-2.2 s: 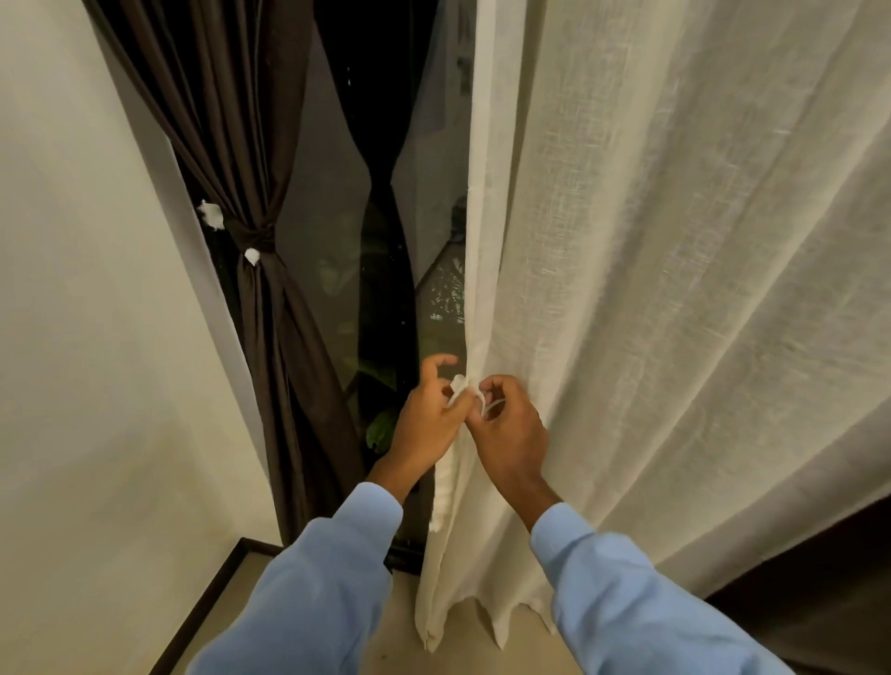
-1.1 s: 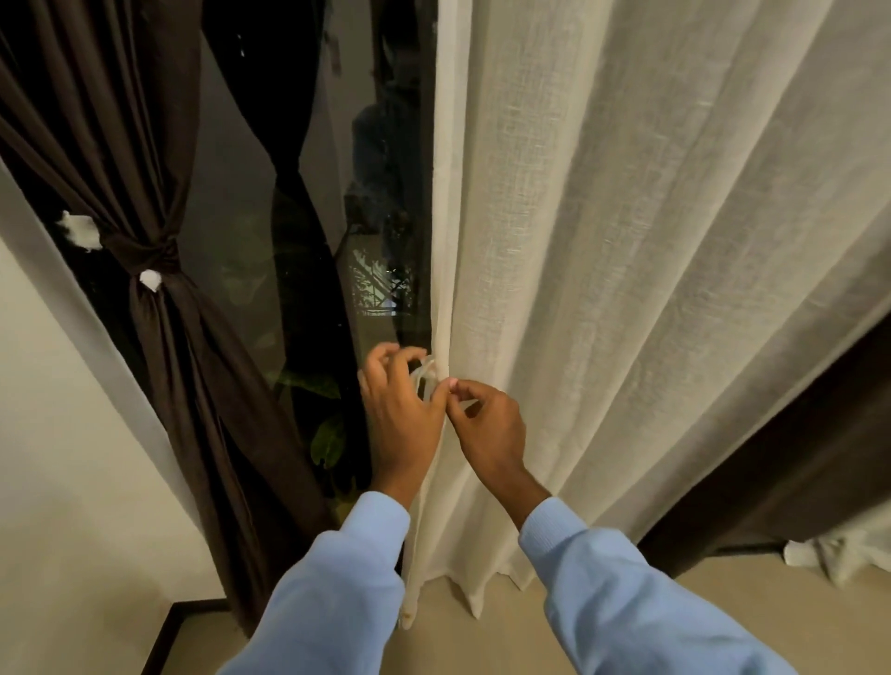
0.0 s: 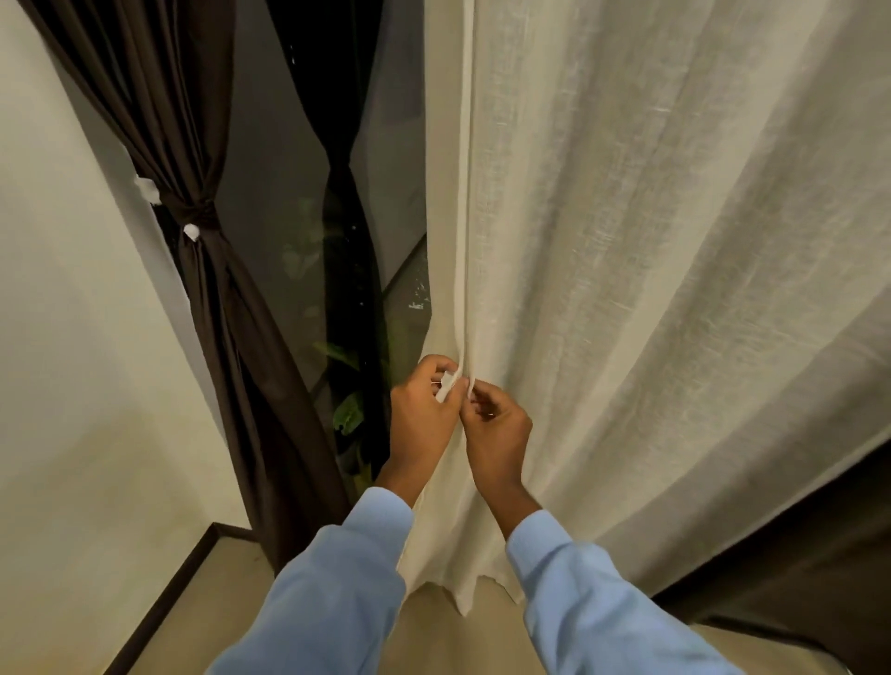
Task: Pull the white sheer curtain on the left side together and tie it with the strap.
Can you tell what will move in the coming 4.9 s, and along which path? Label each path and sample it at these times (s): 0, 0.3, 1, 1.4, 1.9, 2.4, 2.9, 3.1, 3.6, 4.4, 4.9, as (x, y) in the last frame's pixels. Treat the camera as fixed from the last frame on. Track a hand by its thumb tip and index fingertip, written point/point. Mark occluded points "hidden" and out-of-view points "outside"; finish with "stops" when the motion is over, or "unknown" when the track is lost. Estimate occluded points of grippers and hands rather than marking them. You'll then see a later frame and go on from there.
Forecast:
white sheer curtain: (599, 292) (604, 310) (591, 297) (591, 326) (604, 339) (680, 324) (740, 312) (738, 322) (738, 319) (643, 315) (609, 316)
white fabric strap: (445, 387) (459, 388) (409, 520) (395, 528) (412, 519) (474, 519) (584, 537) (596, 550) (589, 582) (503, 660) (507, 645)
left hand: (467, 376)/(458, 368) (476, 375)/(465, 366) (451, 383)/(443, 374) (458, 388)/(456, 382) (465, 375)/(456, 383) (514, 396)/(508, 401) (602, 425)/(590, 415) (605, 433)/(594, 414) (609, 452)/(602, 432) (564, 453)/(559, 461) (551, 448)/(545, 431)
right hand: (464, 389)/(464, 380) (468, 407)/(460, 397) (540, 386)/(545, 391) (462, 418)/(459, 404) (461, 422)/(456, 413) (647, 432)/(748, 449) (685, 433)/(693, 447) (687, 423)/(696, 415) (612, 434)/(628, 417) (554, 472)/(575, 462) (569, 472)/(564, 459)

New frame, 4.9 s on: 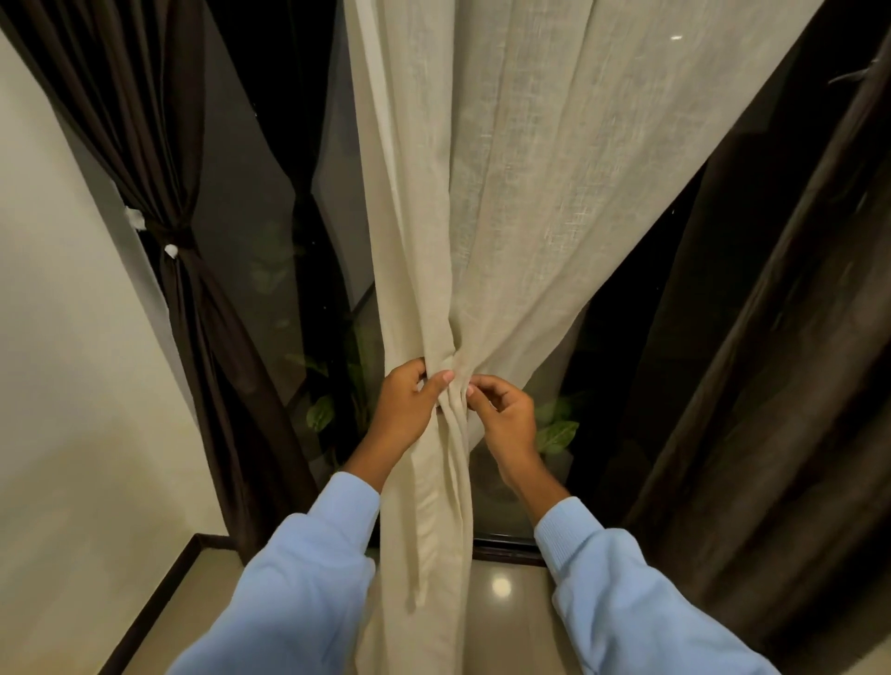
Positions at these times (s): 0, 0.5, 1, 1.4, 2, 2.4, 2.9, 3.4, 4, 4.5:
white sheer curtain: (480, 278) (490, 276) (516, 275) (532, 283) (552, 298) (558, 280) (566, 276) (563, 283) (561, 293) (560, 300)
white fabric strap: (425, 498) (419, 489) (423, 491) (416, 504) (437, 514) (442, 500) (425, 497) (432, 506) (464, 517) (468, 510)
left hand: (447, 367)/(447, 361) (434, 368)/(437, 363) (439, 370)/(443, 366) (432, 377)/(423, 387) (447, 374)/(443, 378) (450, 372)/(451, 380) (429, 378)/(433, 395) (447, 378)/(448, 393) (496, 374)/(491, 396) (499, 368)/(489, 384)
right hand: (466, 388)/(464, 381) (475, 385)/(467, 384) (450, 397)/(454, 387) (462, 411)/(471, 395) (446, 420)/(440, 409) (578, 384)/(659, 378) (557, 363)/(625, 349) (539, 386)/(539, 382) (490, 401)/(482, 399) (584, 407)/(588, 394)

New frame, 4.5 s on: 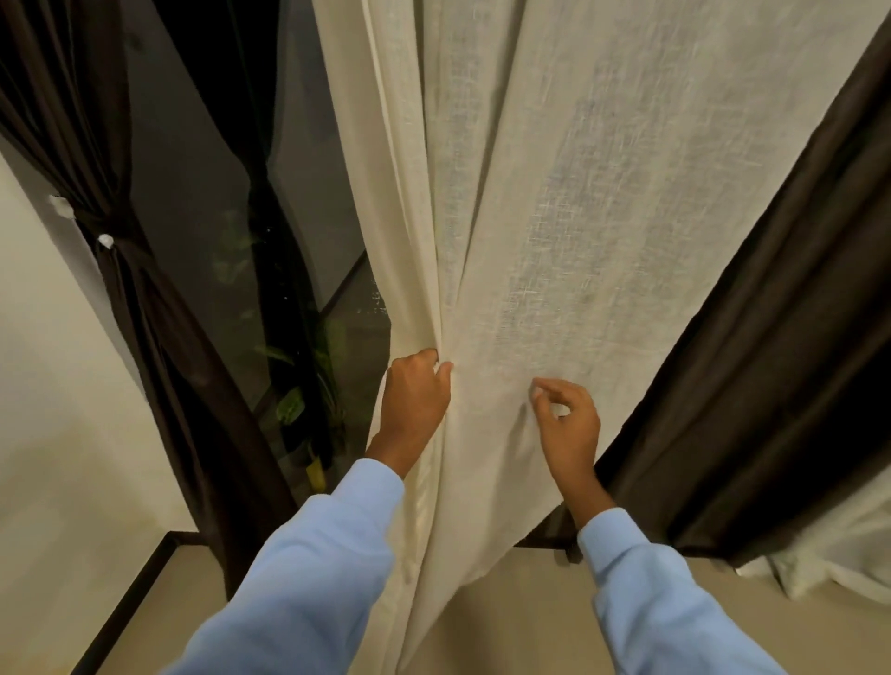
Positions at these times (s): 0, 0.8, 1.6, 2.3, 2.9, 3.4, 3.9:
white sheer curtain: (508, 285) (523, 263) (480, 253) (523, 273) (498, 271) stops
white fabric strap: (415, 501) (506, 469) (390, 458) (469, 455) (467, 473) (483, 398) (474, 438)
left hand: (446, 356)/(437, 373) (486, 372)/(483, 371) (407, 360)/(401, 343) (468, 356)/(463, 355) (488, 365)/(484, 362) (476, 368)/(490, 361) (491, 362)/(485, 372)
right hand: (536, 392)/(540, 379) (561, 347)/(605, 326) (552, 331)/(548, 324) (584, 371)/(575, 402) (487, 363)/(482, 351) (488, 383)/(487, 352) (472, 402)/(488, 358)

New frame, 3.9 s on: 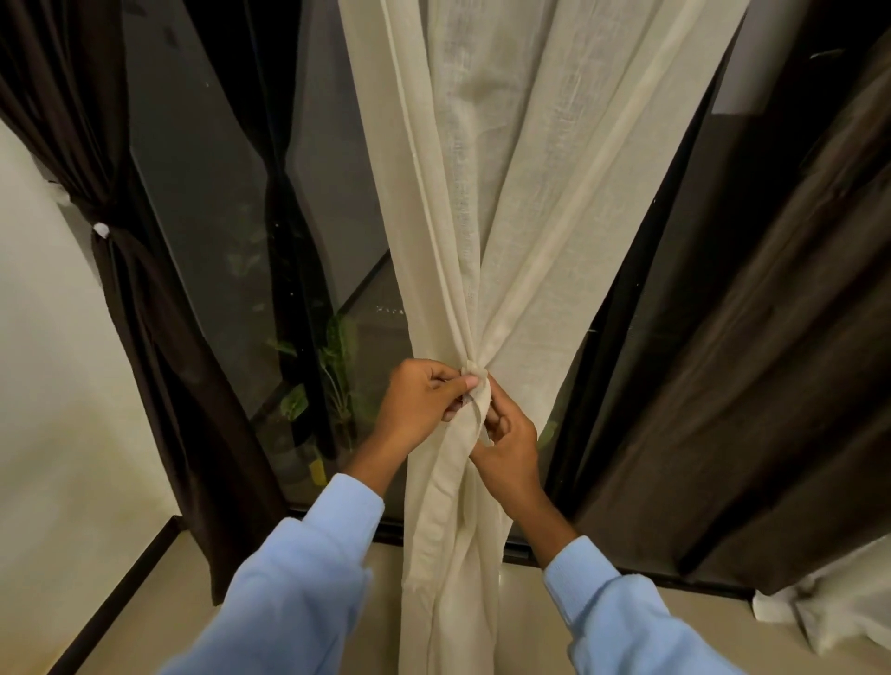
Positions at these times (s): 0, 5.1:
white sheer curtain: (487, 285) (509, 280)
white fabric strap: (452, 459) (518, 377)
left hand: (476, 377)/(470, 388) (449, 355)/(453, 346)
right hand: (453, 419)/(475, 372) (498, 363)/(504, 353)

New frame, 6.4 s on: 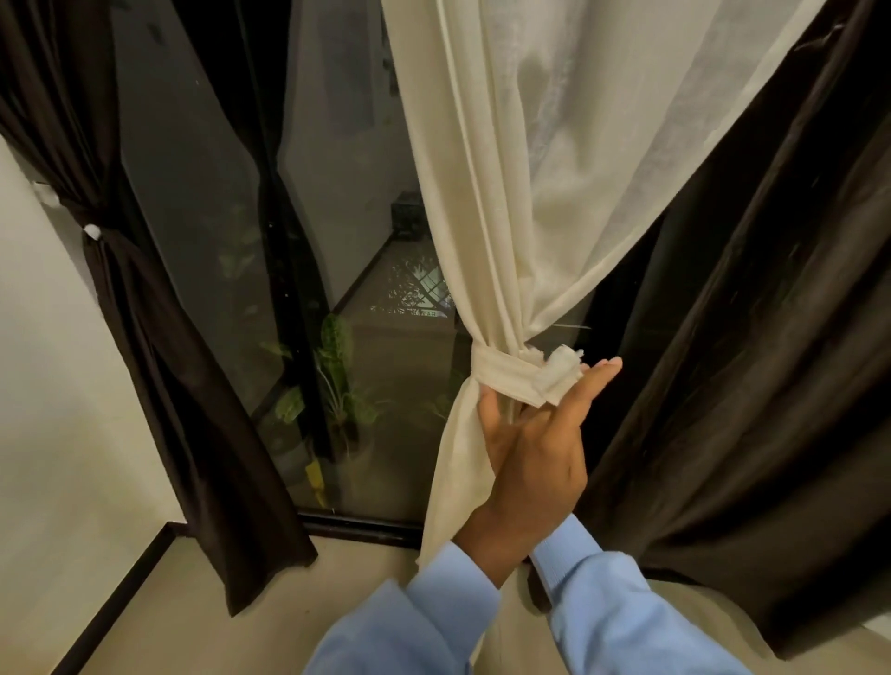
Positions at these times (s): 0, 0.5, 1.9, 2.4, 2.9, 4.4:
white sheer curtain: (535, 275) (515, 280) (504, 269) (524, 281) (525, 277) (509, 267)
white fabric strap: (482, 391) (512, 399) (537, 359) (522, 369) (511, 365) (514, 360)

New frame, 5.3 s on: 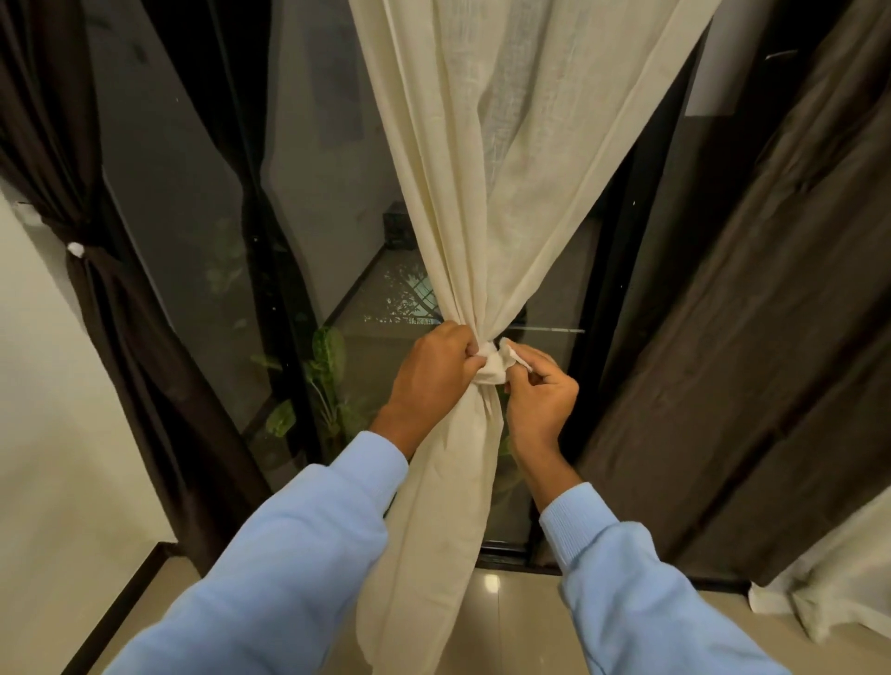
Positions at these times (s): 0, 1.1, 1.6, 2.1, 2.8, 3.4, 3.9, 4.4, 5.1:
white sheer curtain: (483, 278) (478, 277) (476, 276) (468, 281) (478, 275) (470, 270) (474, 276) (472, 268) (462, 265)
white fabric strap: (491, 363) (468, 361) (464, 364) (459, 366) (468, 344) (459, 357) (468, 365) (467, 358) (461, 347)
left hand: (480, 354)/(472, 352) (461, 345)/(462, 346) (448, 348)/(457, 347) (446, 349)/(453, 346) (468, 353)/(452, 322) (466, 317)/(458, 327) (472, 320)/(464, 325) (461, 339)/(462, 326) (462, 343)/(458, 337)
right hand: (509, 364)/(508, 342) (480, 346)/(473, 352) (474, 343)/(467, 337) (460, 381)/(460, 358) (473, 355)/(478, 329) (472, 341)/(467, 342) (478, 344)/(471, 348) (474, 348)/(466, 347) (473, 351)/(476, 344)

